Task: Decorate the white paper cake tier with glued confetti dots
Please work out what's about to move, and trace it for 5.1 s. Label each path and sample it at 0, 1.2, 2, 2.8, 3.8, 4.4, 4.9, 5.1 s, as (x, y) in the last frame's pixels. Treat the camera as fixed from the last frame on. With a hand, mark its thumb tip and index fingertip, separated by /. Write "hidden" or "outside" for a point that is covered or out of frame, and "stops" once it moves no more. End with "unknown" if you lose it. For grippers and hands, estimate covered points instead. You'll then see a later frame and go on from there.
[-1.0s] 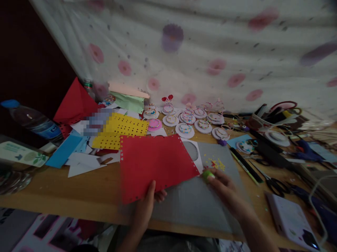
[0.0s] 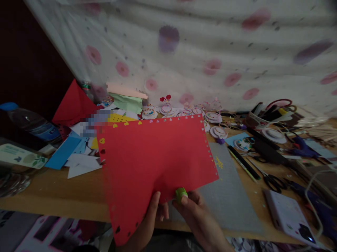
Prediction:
small green craft punch: (181, 195) (172, 189) (212, 165) (221, 166) (171, 199) (173, 196) (173, 197) (175, 194)
left hand: (160, 191)/(165, 220) (162, 175)/(168, 175) (157, 180)/(155, 176) (162, 179)/(167, 195) (163, 183)/(158, 206) (166, 186)/(158, 213) (167, 187)/(161, 214) (179, 198)/(174, 188)
right hand: (181, 197)/(179, 187) (172, 191)/(172, 186) (213, 159)/(208, 161) (222, 162)/(215, 163) (169, 203)/(171, 198) (173, 195)/(171, 190) (175, 195)/(175, 191) (177, 194)/(179, 190)

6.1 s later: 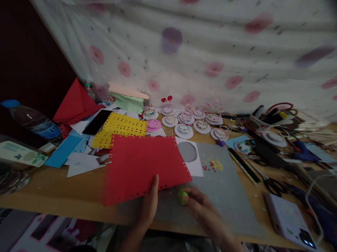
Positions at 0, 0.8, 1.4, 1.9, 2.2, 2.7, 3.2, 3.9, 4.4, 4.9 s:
small green craft punch: (183, 197) (220, 166) (220, 168) (220, 168) (213, 177) (173, 198) (174, 195) stops
left hand: (158, 174)/(161, 176) (160, 177)/(165, 184) (159, 179)/(165, 186) (160, 179)/(166, 187) (160, 179)/(165, 195) (162, 185)/(158, 207) (163, 184)/(161, 207) (161, 183)/(160, 206) stops
right hand: (186, 194)/(183, 190) (224, 161)/(214, 163) (222, 161)/(213, 163) (222, 161)/(215, 161) (214, 171)/(207, 172) (173, 203)/(173, 195) (177, 198)/(176, 190) (175, 199)/(172, 191) (176, 198)/(175, 188) (174, 198)/(173, 191)

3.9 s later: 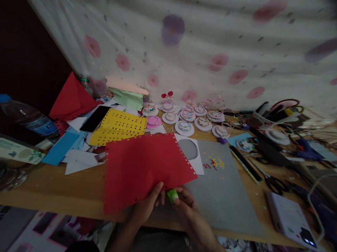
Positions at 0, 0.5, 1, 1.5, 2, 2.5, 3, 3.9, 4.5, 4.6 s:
red paper sheet with punched edges: (146, 167) (145, 168) (145, 169) (147, 169) (148, 170) (148, 167) (147, 166) (145, 165) (139, 162) (137, 161)
small green craft punch: (172, 196) (172, 194) (171, 194) (174, 189) (175, 190) (174, 189) (175, 188) (194, 185) (201, 195) (187, 210)
right hand: (175, 198)/(172, 190) (175, 198)/(175, 187) (174, 198)/(172, 190) (176, 190)/(175, 182) (177, 191)/(176, 184) (177, 188)/(175, 184) (177, 189)/(176, 185) (198, 177)/(191, 176) (201, 189)/(193, 193) (192, 201)/(183, 204)

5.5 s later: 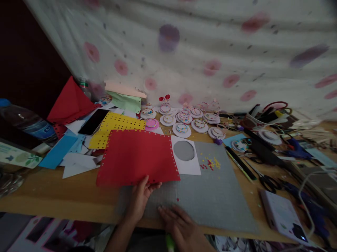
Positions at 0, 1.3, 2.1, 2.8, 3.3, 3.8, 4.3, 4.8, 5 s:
red paper sheet with punched edges: (138, 159) (138, 159) (141, 164) (146, 166) (149, 167) (148, 168) (148, 169) (146, 170) (141, 170)
small green craft punch: (170, 242) (215, 183) (176, 195) (170, 188) (173, 187) (171, 189) (173, 190) (174, 185) (173, 185)
left hand: (151, 176)/(154, 178) (151, 176)/(154, 180) (158, 184)/(159, 197) unknown
right hand: (165, 244)/(161, 222) (208, 185)/(209, 171) (173, 199)/(175, 193) (170, 188)/(168, 185) (172, 185)/(170, 181) (172, 186)/(169, 187) (174, 187)/(174, 188) (175, 187)/(174, 184) (174, 182)/(171, 180)

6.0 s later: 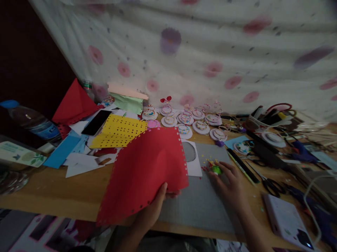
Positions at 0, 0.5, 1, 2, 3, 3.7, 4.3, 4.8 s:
red paper sheet with punched edges: (147, 170) (138, 176) (143, 173) (149, 173) (137, 176) (137, 176) (136, 176) (141, 175)
small green craft punch: (216, 170) (219, 174) (177, 196) (179, 193) (196, 186) (212, 171) (200, 181) (178, 193)
left hand: (168, 184)/(176, 191) (167, 187)/(168, 208) (168, 189)/(167, 210) (169, 193)/(169, 215) (166, 187)/(168, 207) (166, 187)/(169, 208) stops
right hand: (212, 173)/(214, 164) (213, 177)/(216, 170) (175, 199)/(174, 196) (180, 193)/(180, 189) (198, 184)/(195, 183) (217, 165)/(211, 174) (205, 179)/(197, 174) (180, 192)/(176, 192)

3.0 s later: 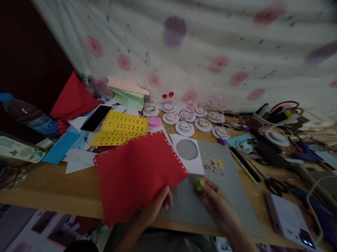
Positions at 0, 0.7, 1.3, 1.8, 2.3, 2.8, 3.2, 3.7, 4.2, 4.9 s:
red paper sheet with punched edges: (138, 173) (138, 173) (137, 174) (142, 172) (143, 173) (143, 174) (143, 174) (137, 174) (134, 172) (130, 176)
small green craft punch: (199, 185) (215, 169) (203, 180) (180, 192) (182, 188) (183, 190) (183, 190) (176, 189) (174, 186) (210, 169)
left hand: (168, 185)/(170, 205) (168, 185)/(170, 206) (169, 185)/(170, 206) (169, 186)/(171, 208) (170, 189)/(171, 211) (170, 189)/(169, 212) (169, 189)/(169, 212) (184, 191)/(184, 189) (171, 177)/(181, 180) (170, 176)/(175, 173)
right hand: (200, 182)/(197, 181) (220, 164)/(214, 172) (208, 178)/(199, 173) (182, 191)/(178, 190) (185, 188)/(182, 184) (184, 186)/(182, 185) (184, 187)/(183, 185) (179, 187)/(178, 185) (176, 183)/(174, 184) (214, 167)/(207, 167)

